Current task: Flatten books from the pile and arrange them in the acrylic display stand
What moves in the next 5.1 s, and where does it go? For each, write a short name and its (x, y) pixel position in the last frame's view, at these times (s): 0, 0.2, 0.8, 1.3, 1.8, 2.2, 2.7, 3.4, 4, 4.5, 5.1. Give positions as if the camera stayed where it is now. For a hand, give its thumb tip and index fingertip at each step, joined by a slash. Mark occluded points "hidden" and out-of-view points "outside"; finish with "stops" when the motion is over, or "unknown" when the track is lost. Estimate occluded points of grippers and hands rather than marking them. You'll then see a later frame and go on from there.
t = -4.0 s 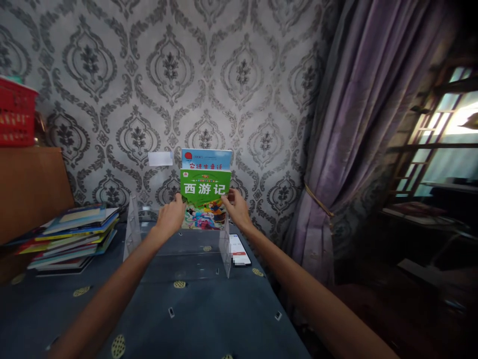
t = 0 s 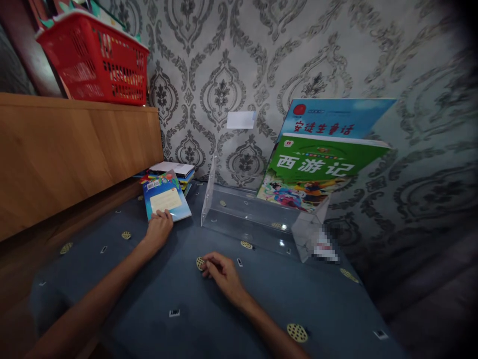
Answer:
thin blue book with cream panel and barcode: (166, 198) (164, 208) (172, 235) (191, 261) (227, 288) (251, 308) (250, 306) (270, 311) (269, 308) (268, 304) (264, 299)
left hand: (163, 223)/(166, 211) (161, 228)/(165, 218) (179, 260)/(179, 265) (176, 243)/(175, 235) (194, 264)/(193, 256) (222, 273)/(227, 262) (224, 274)/(226, 262) (225, 277)/(234, 263) (220, 262)/(230, 251) (224, 259)/(233, 254) (223, 263)/(237, 257)
right hand: (202, 261)/(201, 263) (205, 264)/(203, 266) (215, 259)/(209, 257) (241, 260)/(233, 257) (260, 269)/(249, 264) (233, 293)/(226, 273) (246, 294)/(242, 271) (279, 300)/(267, 279) (246, 268)/(238, 257) (246, 268)/(239, 254) (249, 266)/(242, 257)

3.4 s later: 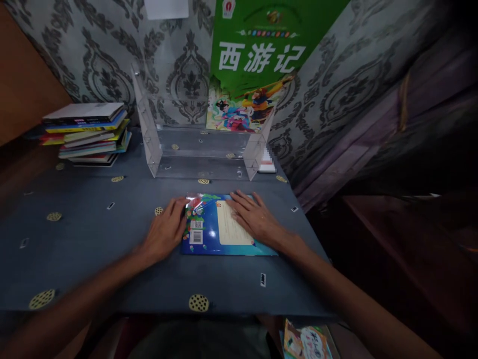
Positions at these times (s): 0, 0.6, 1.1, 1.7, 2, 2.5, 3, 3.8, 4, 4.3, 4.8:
thin blue book with cream panel and barcode: (226, 224) (225, 223) (223, 221) (220, 219) stops
left hand: (185, 216)/(191, 201) (180, 204)/(188, 192) (182, 201)/(190, 193) (181, 205)/(194, 195) (179, 206)/(192, 204) (181, 199)/(192, 192) (189, 201)/(194, 196) (194, 204)/(199, 195) (195, 204)/(199, 197) (195, 203)/(196, 199) (193, 204)/(196, 194)
right hand: (233, 214)/(223, 203) (204, 200)/(196, 194) (203, 201)/(196, 192) (205, 198)/(198, 193) (207, 201)/(199, 202) (208, 201)/(201, 201) (208, 201)/(200, 200) (208, 201)/(197, 194) (209, 201)/(197, 193) (209, 201)/(197, 197) (209, 201)/(197, 199)

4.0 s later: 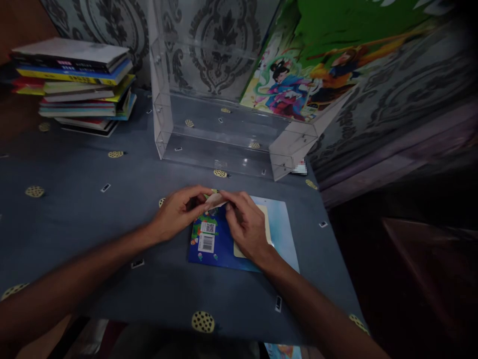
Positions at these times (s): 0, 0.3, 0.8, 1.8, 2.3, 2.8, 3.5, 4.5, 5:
left hand: (211, 206)/(216, 196) (211, 206)/(212, 199) (208, 205)/(213, 192) (211, 203)/(209, 206) (210, 205)/(205, 195) (191, 190)/(202, 182) (192, 192)/(200, 193) (201, 190)/(198, 189) (201, 190)/(199, 193)
right hand: (229, 205)/(216, 193) (230, 205)/(216, 198) (229, 204)/(215, 200) (228, 204)/(215, 196) (229, 205)/(218, 193) (230, 204)/(222, 202) (229, 204)/(218, 200) stops

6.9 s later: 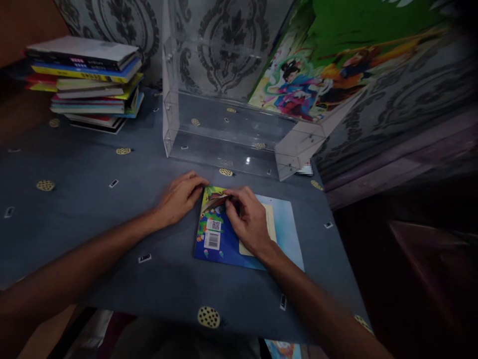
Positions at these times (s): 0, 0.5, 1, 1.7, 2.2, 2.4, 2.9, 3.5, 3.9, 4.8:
left hand: (200, 188)/(210, 187) (203, 189)/(207, 189) (206, 187)/(206, 189) (200, 177)/(206, 178) (203, 188)/(207, 189) (204, 186)/(205, 189) (205, 185)/(205, 188) (208, 181)/(207, 185) (210, 182)/(212, 186) (212, 184)/(214, 186)

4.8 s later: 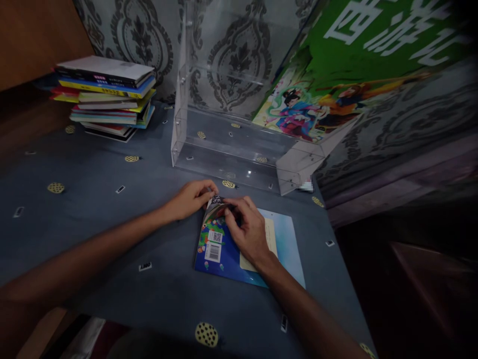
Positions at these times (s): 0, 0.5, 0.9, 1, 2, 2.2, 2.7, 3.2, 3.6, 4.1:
left hand: (216, 195)/(217, 198) (211, 198)/(213, 199) (214, 195)/(214, 199) (215, 197)/(215, 200) (221, 195)/(215, 187) (223, 196)/(216, 190) (222, 201)/(217, 208) (211, 186)/(213, 192) (206, 196)/(212, 199) (207, 195)/(214, 200)

